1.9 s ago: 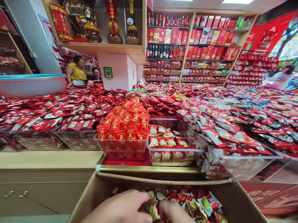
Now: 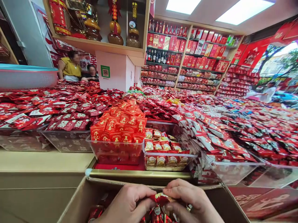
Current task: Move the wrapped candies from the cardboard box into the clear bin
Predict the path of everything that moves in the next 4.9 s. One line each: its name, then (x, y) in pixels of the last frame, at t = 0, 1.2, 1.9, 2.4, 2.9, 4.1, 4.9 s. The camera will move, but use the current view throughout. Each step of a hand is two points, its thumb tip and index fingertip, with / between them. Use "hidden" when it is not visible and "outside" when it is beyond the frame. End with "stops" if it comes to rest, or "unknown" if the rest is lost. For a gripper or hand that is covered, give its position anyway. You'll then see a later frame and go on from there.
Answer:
red and gold durian candy: (161, 198) hidden hidden (165, 135) stops
red and gold durian candy: hidden hidden hidden hidden (155, 220) (157, 210) (157, 193)
left hand: (155, 198)/(161, 205) (147, 177)/(152, 187) (152, 196)/(154, 203) unknown
right hand: (169, 204)/(164, 195) (168, 129)/(166, 131) (165, 134)/(164, 135) unknown

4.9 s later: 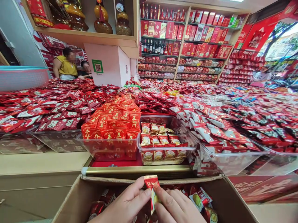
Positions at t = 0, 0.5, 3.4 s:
red and gold durian candy: (152, 190) (166, 124) (170, 129)
left hand: (153, 189)/(160, 182) (156, 199)/(161, 204) (153, 222)/(157, 201)
right hand: (162, 207)/(156, 204) (171, 128)/(171, 129) (153, 207)/(152, 209)

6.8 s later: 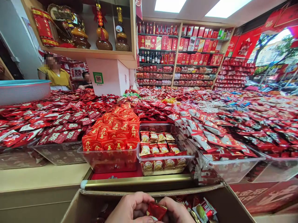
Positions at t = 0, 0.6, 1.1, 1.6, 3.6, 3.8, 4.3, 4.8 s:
red and gold durian candy: (156, 212) (156, 210) (154, 204) (152, 206) hidden hidden hidden hidden
left hand: outside/(157, 205) (158, 220)/(159, 203) (155, 203)/(159, 189) (156, 205)/(157, 192) outside outside outside outside/(160, 209)

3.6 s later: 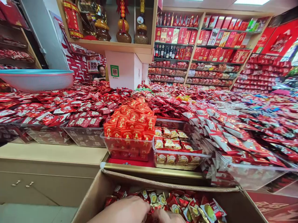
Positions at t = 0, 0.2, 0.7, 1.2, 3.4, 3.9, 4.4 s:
red and gold durian candy: hidden hidden hidden (165, 203) (163, 197) (156, 197) (158, 200)
left hand: outside/(148, 222) outside/(148, 217) outside/(153, 215) (169, 216)/(172, 195) (164, 185)/(163, 172) (154, 179)/(156, 164) (155, 179)/(157, 165)

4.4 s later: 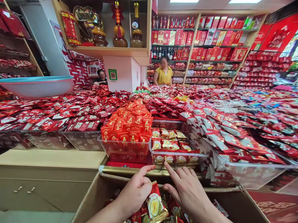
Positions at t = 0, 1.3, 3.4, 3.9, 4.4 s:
red and gold durian candy: (156, 204) (160, 194) hidden hidden (168, 195)
left hand: (152, 182)/(155, 167) (155, 174)/(156, 164) (167, 127)/(155, 101) (172, 125)/(162, 94) (168, 192)/(174, 189)
right hand: (166, 184)/(166, 161) (172, 211)/(167, 208) unknown

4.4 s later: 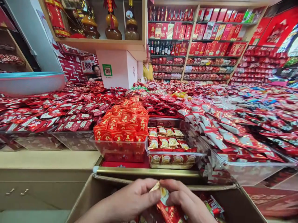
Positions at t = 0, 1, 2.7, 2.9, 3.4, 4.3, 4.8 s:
red and gold durian candy: (163, 200) (163, 189) (181, 141) (182, 143) stops
red and gold durian candy: hidden hidden hidden hidden hidden (161, 205) (168, 191)
left hand: (163, 198)/(170, 193) (168, 200)/(168, 181) outside/(171, 212) outside/(169, 222) outside (166, 215)/(166, 201) (163, 188)/(163, 191)
right hand: (170, 214)/(166, 210) (177, 196)/(175, 179) (186, 143)/(185, 146) (183, 146)/(180, 150) unknown

